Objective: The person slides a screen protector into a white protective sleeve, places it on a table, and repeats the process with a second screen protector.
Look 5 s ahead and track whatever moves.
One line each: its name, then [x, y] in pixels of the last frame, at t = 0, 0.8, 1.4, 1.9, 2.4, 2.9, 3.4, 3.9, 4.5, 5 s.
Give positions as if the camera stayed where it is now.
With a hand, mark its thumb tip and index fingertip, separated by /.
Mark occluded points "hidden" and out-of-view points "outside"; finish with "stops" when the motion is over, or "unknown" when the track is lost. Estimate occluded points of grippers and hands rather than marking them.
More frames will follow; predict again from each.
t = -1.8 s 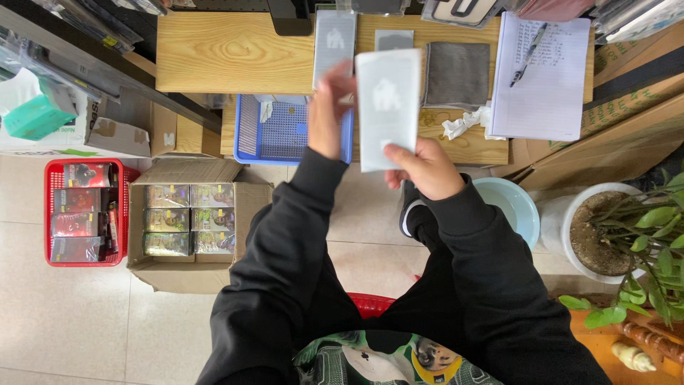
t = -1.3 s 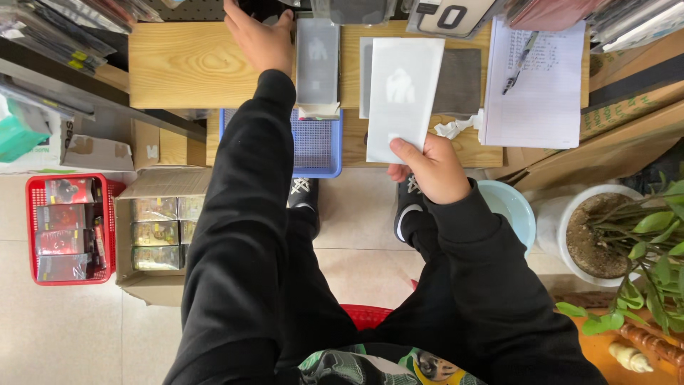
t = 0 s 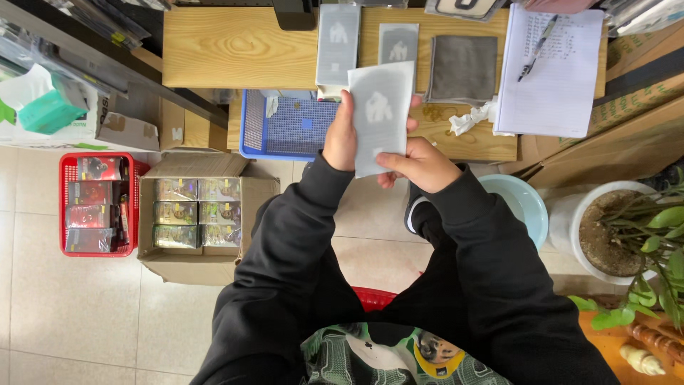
black screen protector with gorilla logo: [379, 121] [427, 154] [506, 110] [500, 110] [433, 162] [427, 167] [411, 155] [394, 143] [352, 112] [402, 156]
white translucent protective sleeve: [381, 118] [422, 173] [440, 214] [433, 195] [402, 217] [403, 224] [383, 166] [368, 158] [329, 129] [383, 129]
left hand: [334, 91]/[411, 97] [394, 140]/[451, 171] [433, 195]/[476, 200] [425, 169]/[470, 182] [402, 143]/[458, 160] [403, 144]/[457, 161] [381, 135]/[438, 150] [368, 124]/[406, 122] [317, 96]/[380, 98] [383, 136]/[414, 137]
right hand: [377, 161]/[378, 175] [483, 128]/[425, 91] [576, 88]/[542, 53] [573, 88]/[539, 55] [484, 131]/[453, 106] [472, 125]/[447, 97] [446, 153]/[444, 92] [416, 174]/[397, 122] [360, 216]/[337, 177] [420, 171]/[397, 125]

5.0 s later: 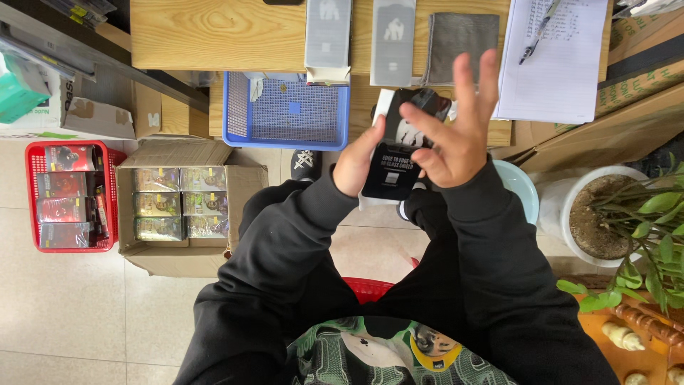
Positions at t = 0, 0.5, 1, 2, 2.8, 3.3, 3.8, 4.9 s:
black screen protector with gorilla logo: [402, 148] [375, 114] [379, 121] [357, 105] [408, 149] [396, 140] [372, 136] [329, 106]
white translucent protective sleeve: [381, 118] [346, 127] [354, 101] [324, 84] [393, 122] [367, 127] [366, 72] [300, 58]
left hand: [381, 125]/[414, 127] [344, 93]/[397, 93] [348, 95]/[397, 93] [322, 82]/[380, 84] [392, 133]/[428, 137] [372, 112]/[421, 125] [342, 93]/[388, 95] [276, 80]/[333, 67]
right hand: [422, 166]/[398, 115] [381, 205]/[361, 151] [375, 190]/[353, 148] [359, 218]/[331, 173] [425, 159]/[414, 99] [435, 143]/[436, 81] [410, 159]/[400, 97] [365, 206]/[348, 157]

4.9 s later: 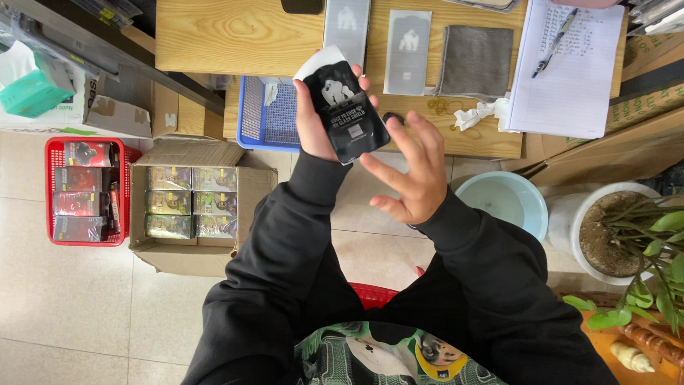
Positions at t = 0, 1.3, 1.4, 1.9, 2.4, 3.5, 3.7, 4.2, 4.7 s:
black screen protector with gorilla logo: [346, 111] [351, 118] [357, 118] [375, 126] [412, 165] [432, 137] [436, 139] [476, 143] [463, 137]
white translucent protective sleeve: [321, 64] [327, 65] [333, 62] [355, 89] [411, 131] [418, 123] [416, 114] [392, 114] [410, 120]
left hand: [297, 85]/[352, 74] [308, 86]/[349, 71] [319, 83]/[355, 71] [361, 91]/[376, 86] [431, 174]/[440, 107] [442, 178]/[419, 89] [436, 165]/[420, 88] [399, 131]/[402, 93] [429, 152]/[434, 94]
right hand: [379, 210]/[363, 161] [377, 220]/[355, 178] [380, 222]/[356, 178] [393, 209]/[367, 165] [444, 173]/[417, 127] [417, 154]/[431, 99] [459, 141]/[444, 92] [536, 136]/[478, 90] [518, 117]/[470, 83]

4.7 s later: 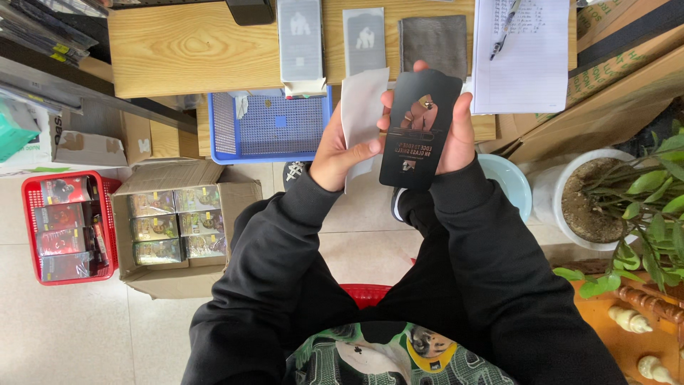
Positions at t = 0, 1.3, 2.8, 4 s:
black screen protector with gorilla logo: [420, 128] [420, 120] [416, 125] [405, 116]
left hand: [384, 148]/[382, 91] [372, 132]/[363, 96] [378, 133]/[375, 102] [375, 131]/[365, 94]
right hand: [468, 103]/[419, 74] [468, 92]/[427, 64] [461, 99]/[418, 66] [448, 89]/[419, 59]

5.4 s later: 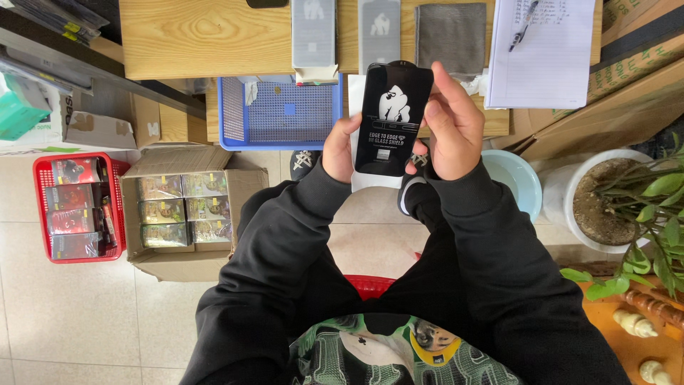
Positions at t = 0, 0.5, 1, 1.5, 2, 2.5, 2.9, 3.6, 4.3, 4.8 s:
black screen protector with gorilla logo: [393, 119] [397, 126] [349, 88] [387, 116] [414, 152] [511, 96] [520, 89] [484, 108] [397, 140] [386, 126]
white translucent protective sleeve: [359, 137] [366, 140] [317, 104] [357, 138] [380, 182] [409, 156] [418, 173] [421, 187] [397, 139] [385, 124]
left hand: [363, 117]/[417, 122] [375, 122]/[412, 123] [320, 89]/[373, 80] [360, 99]/[418, 112] [391, 128]/[440, 151] [409, 142]/[400, 161] [418, 166]/[413, 176] [422, 179]/[423, 184] [392, 128]/[393, 135] [376, 115]/[378, 109]
right hand: [431, 112]/[439, 74] [423, 124]/[418, 67] [348, 200]/[323, 157] [450, 93]/[454, 62] [456, 122]/[405, 87] [595, 62]/[512, 29] [611, 57]/[535, 9] [563, 67]/[481, 39] [428, 101]/[405, 87] [408, 107]/[406, 84]

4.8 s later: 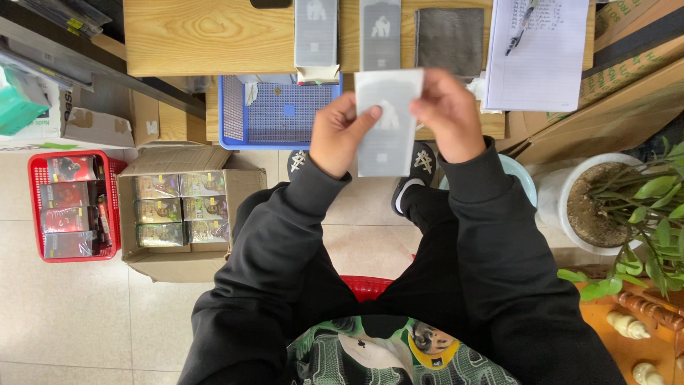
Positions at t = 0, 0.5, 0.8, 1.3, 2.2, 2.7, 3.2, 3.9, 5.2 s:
black screen protector with gorilla logo: [387, 125] [382, 87] [386, 88] [385, 88] [373, 82] [397, 91] [394, 97] [382, 85] [308, 26]
white translucent protective sleeve: [387, 123] [382, 86] [386, 87] [385, 87] [372, 81] [397, 90] [394, 96] [382, 84] [308, 25]
left hand: [378, 114]/[380, 108] [352, 97]/[333, 82] [382, 100]/[349, 84] [368, 96]/[348, 80] [343, 84]/[314, 40] [386, 107]/[360, 85] [383, 108]/[355, 99] [355, 86]/[346, 78] [294, 49]/[302, 37]
right hand: [409, 107]/[408, 84] [415, 96]/[418, 80] [392, 100]/[426, 87] [396, 96]/[422, 87] [382, 118]/[407, 63] [400, 94]/[424, 86] [390, 104]/[420, 99] [410, 87]/[416, 88] [379, 128]/[379, 112]

